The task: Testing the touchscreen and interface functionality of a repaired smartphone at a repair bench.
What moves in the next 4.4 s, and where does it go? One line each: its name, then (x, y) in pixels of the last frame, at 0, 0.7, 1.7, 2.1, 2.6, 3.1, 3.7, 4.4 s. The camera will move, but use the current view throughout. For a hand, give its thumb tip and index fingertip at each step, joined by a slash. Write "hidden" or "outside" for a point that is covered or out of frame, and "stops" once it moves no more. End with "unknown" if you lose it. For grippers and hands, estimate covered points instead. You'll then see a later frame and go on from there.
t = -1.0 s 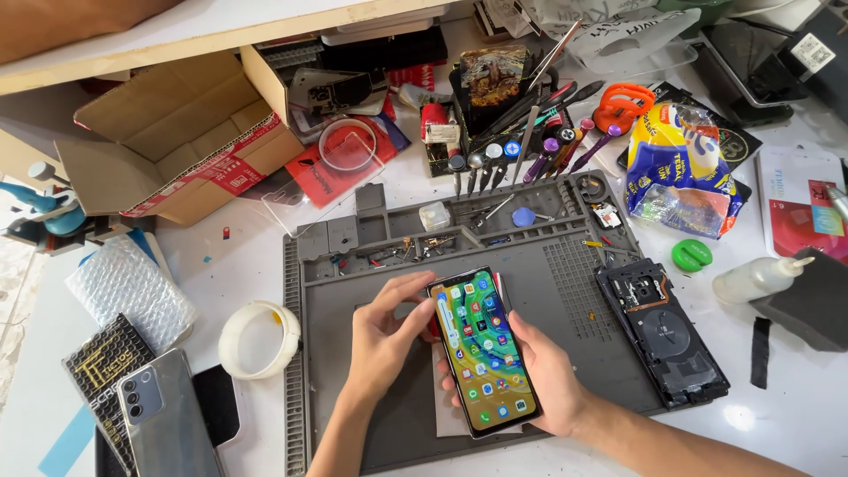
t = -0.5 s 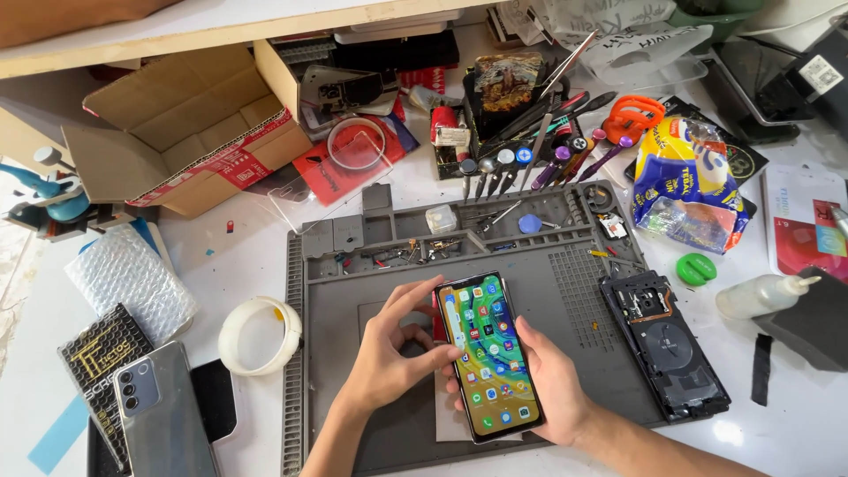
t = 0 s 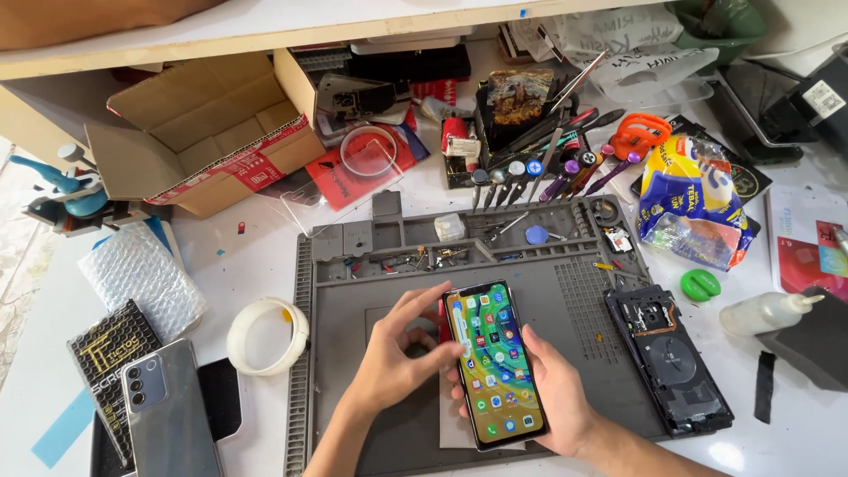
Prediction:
left hand: (459, 343)/(451, 287) (464, 351)/(452, 281) (446, 313)/(446, 294) (461, 356)/(448, 287) (442, 317)/(445, 290) (455, 354)/(441, 286) (460, 354)/(437, 305) (457, 350)/(436, 307)
right hand: (521, 325)/(454, 345) (523, 324)/(453, 340) (515, 330)/(449, 349) (520, 328)/(455, 354) (525, 326)/(454, 355) (519, 340)/(450, 353) (504, 329)/(451, 363) (502, 324)/(452, 365)

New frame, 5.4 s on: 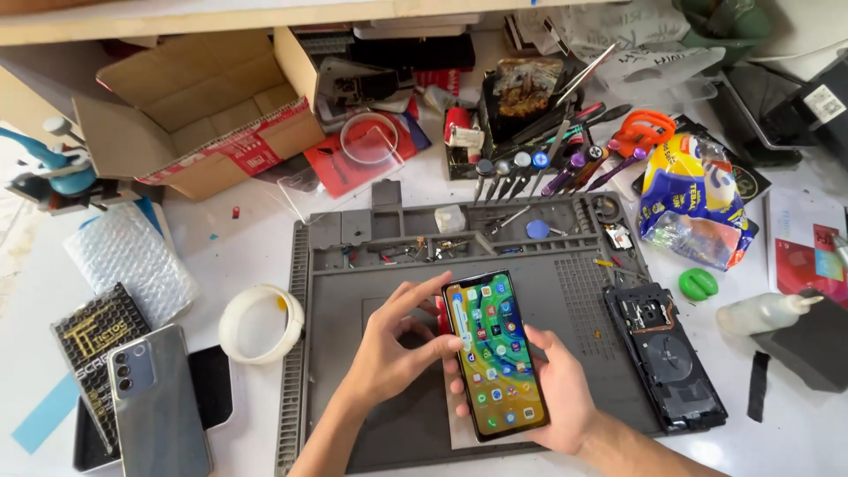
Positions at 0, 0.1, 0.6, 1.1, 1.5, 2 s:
left hand: (460, 338)/(451, 275) (455, 329)/(450, 274) (461, 343)/(452, 280) (454, 319)/(454, 278) (447, 305)/(449, 282) (459, 336)/(451, 279)

